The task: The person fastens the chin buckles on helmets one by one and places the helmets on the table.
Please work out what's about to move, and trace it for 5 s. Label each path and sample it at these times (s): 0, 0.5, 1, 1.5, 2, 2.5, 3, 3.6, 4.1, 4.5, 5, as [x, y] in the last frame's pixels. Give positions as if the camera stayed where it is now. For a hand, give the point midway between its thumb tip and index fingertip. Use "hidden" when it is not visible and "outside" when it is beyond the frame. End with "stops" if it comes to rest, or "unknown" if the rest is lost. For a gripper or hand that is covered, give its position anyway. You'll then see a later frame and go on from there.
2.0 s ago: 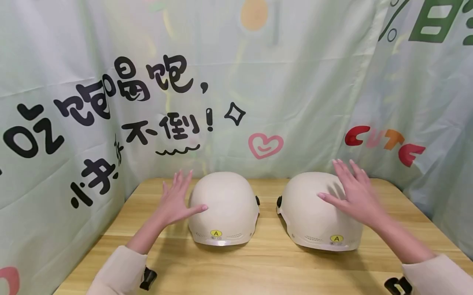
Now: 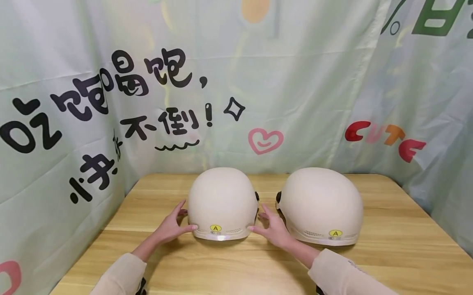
cream helmet with chin strap: [222, 203] [222, 204] [222, 203] [222, 202] [221, 194] [221, 187] [223, 180] [225, 183] [225, 185] stops
left hand: [193, 213] [197, 215] [198, 216] [195, 214] [192, 205] [190, 195] [196, 180] [199, 176] [198, 172] [199, 174] [193, 179]
right hand: [260, 216] [251, 215] [252, 215] [252, 215] [256, 203] [258, 194] [260, 186] [262, 182] [267, 181] [268, 184] [262, 185]

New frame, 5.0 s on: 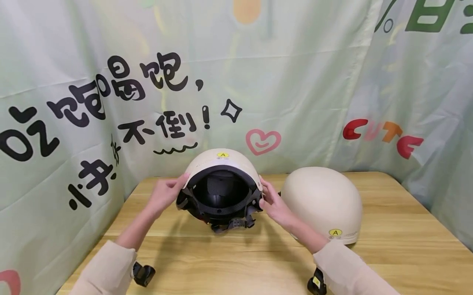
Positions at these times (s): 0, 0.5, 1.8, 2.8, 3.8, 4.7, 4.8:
cream helmet with chin strap: [221, 188] [223, 189] [222, 198] [222, 200] [223, 200] [228, 205] [228, 205]
left hand: [192, 182] [189, 184] [192, 184] [197, 191] [210, 191] [224, 211] [224, 213]

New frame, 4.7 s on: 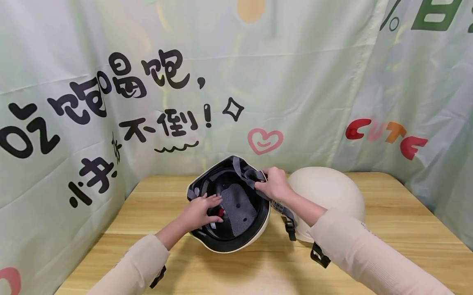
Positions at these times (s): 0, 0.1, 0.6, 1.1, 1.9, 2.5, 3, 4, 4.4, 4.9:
cream helmet with chin strap: [229, 204] [229, 204] [228, 206] [226, 208] [222, 211] [225, 209] [228, 204] [230, 199] [226, 199] [223, 200]
left hand: [225, 211] [225, 213] [223, 211] [220, 216] [220, 218] [223, 208] [223, 196] [220, 179] [215, 184] [212, 188]
right hand: [263, 183] [262, 183] [259, 184] [253, 185] [247, 186] [252, 179] [261, 180] [266, 186] [261, 188] [257, 191]

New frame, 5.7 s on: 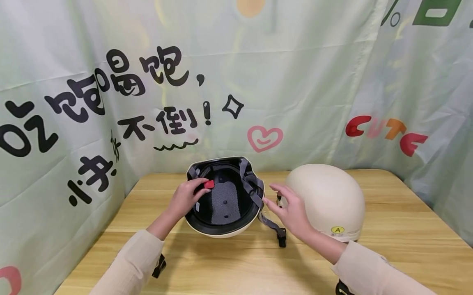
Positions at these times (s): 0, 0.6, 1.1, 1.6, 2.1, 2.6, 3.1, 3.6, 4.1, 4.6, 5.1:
right hand: [271, 195] [279, 226] [283, 240] [284, 244] [285, 248] [290, 226] [290, 196] [271, 180] [251, 176] [237, 181] [231, 184]

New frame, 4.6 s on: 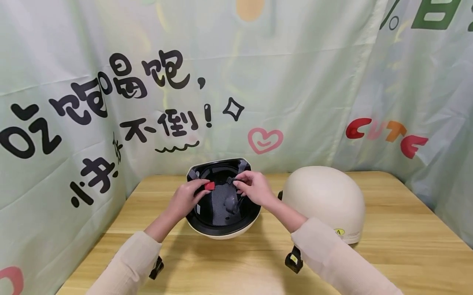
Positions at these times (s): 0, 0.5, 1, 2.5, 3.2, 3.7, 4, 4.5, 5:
left hand: [213, 188] [214, 188] [216, 189] [216, 192] [215, 197] stops
right hand: [237, 183] [232, 186] [230, 188] [228, 194] [227, 198] [227, 197] [226, 197] [223, 198] [222, 201]

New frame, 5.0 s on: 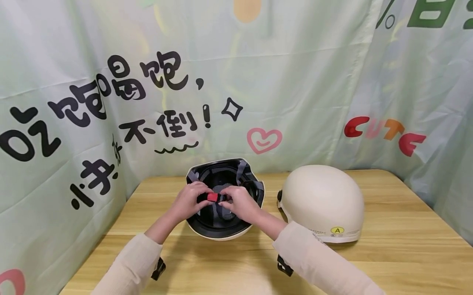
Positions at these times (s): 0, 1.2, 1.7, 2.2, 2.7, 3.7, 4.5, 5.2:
cream helmet with chin strap: [224, 199] [221, 198] [221, 199] [221, 200] [223, 201] [226, 196] [229, 185] [229, 175]
left hand: [216, 200] [189, 178] [197, 177] [194, 174] stops
right hand: [222, 201] [258, 167] [258, 172] [252, 173] [257, 169] [262, 166] [265, 168] [265, 172]

